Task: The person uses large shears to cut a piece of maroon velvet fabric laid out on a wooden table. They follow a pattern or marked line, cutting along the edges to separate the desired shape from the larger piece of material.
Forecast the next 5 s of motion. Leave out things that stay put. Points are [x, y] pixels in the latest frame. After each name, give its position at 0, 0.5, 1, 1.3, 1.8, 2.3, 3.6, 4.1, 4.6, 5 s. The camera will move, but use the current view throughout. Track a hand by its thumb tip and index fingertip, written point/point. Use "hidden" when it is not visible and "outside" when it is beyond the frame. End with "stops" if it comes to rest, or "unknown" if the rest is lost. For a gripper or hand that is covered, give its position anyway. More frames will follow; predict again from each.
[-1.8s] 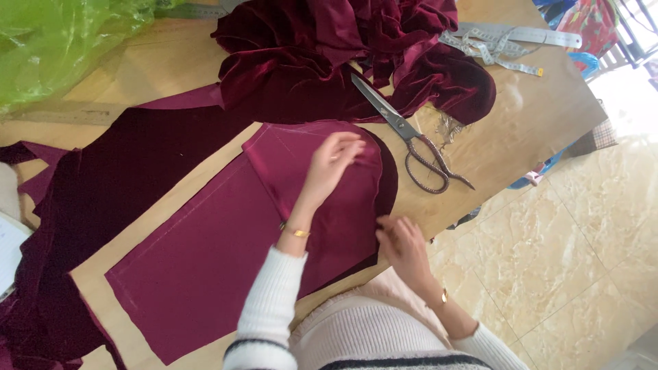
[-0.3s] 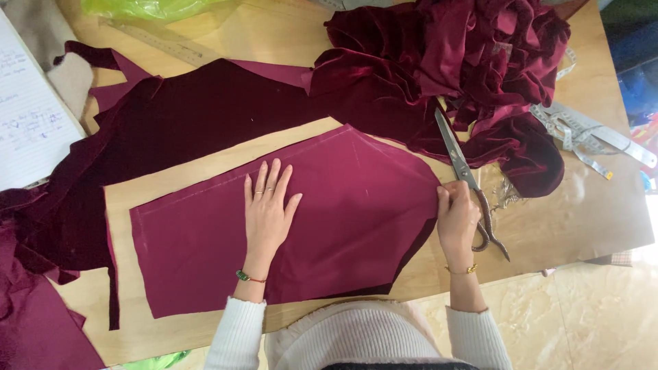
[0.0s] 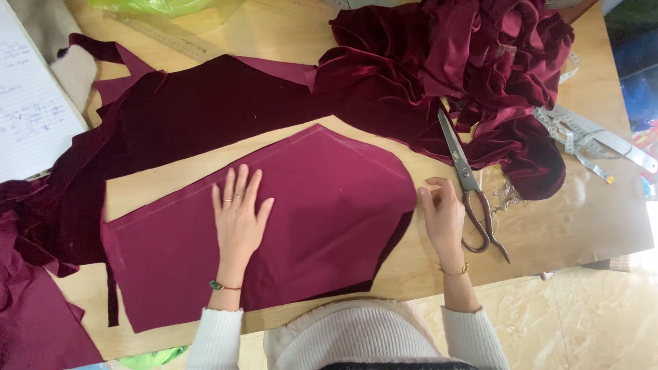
maroon sleeve-shaped fabric piece: [269, 228] [259, 232] [256, 232] [259, 234] [256, 233] [252, 230] [263, 229] [263, 232] [258, 226] [264, 233]
left hand: [272, 201]/[260, 172] [383, 263]/[373, 250] [377, 255]/[368, 253] [380, 258]/[367, 258] [355, 252]/[356, 246] [327, 252]/[339, 226] [341, 300]/[358, 274] [361, 311]/[363, 293] [407, 230]/[418, 198] [392, 319]/[404, 279]
right hand: [424, 190]/[428, 184] [409, 217]/[412, 213] [399, 199]/[405, 197] [411, 195]/[411, 195] [396, 229]/[400, 217] [361, 267]/[374, 254] [358, 289]/[366, 275] [379, 300]/[385, 296] [467, 232]/[492, 215] [461, 228]/[487, 219]

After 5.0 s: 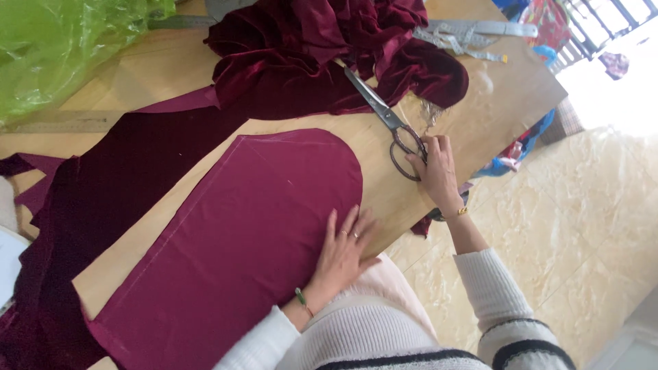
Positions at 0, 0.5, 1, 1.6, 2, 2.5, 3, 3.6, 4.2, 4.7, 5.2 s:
maroon sleeve-shaped fabric piece: [234, 247] [240, 242] [244, 244] [242, 229] [245, 226] [246, 224] [244, 224] stops
large tailor's shears: [391, 119] [410, 205] [379, 298] [351, 274] [350, 272] [349, 268] [351, 255] [357, 239] [358, 235] [366, 227] [378, 226]
left hand: [384, 261]/[378, 223] [337, 253]/[335, 241] [344, 246]/[348, 244] stops
right hand: [405, 157]/[422, 138] [407, 245]/[422, 216] [384, 327]/[368, 325] [348, 291]/[345, 273] [347, 286]/[338, 277] [350, 282]/[332, 277] [350, 266]/[334, 271] [354, 249]/[348, 265] [355, 246]/[351, 264] [362, 235]/[361, 255] [375, 232]/[377, 246]

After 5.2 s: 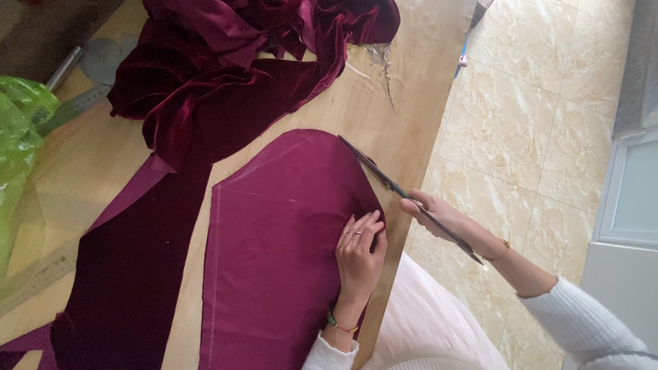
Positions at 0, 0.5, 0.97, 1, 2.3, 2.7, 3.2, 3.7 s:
maroon sleeve-shaped fabric piece: [280, 275] [279, 275] [279, 275] [279, 275] [278, 282] [284, 297] [258, 299] [270, 301]
large tailor's shears: [399, 191] [400, 185] [410, 170] [415, 165] [356, 92] [338, 84] [328, 90] [355, 97]
left hand: [382, 230]/[383, 227] [382, 229]/[383, 227] [391, 232]/[385, 227] [394, 233]/[386, 226] [403, 201]/[378, 172] [309, 262]/[269, 278] [276, 272]/[234, 292] [371, 229]/[361, 214]
right hand: [399, 198]/[406, 209] [400, 194]/[410, 204] [404, 178]/[411, 182] [403, 172]/[409, 176] [384, 103]/[357, 81] [365, 96]/[338, 73] [358, 98]/[342, 72] [376, 115]/[369, 95]

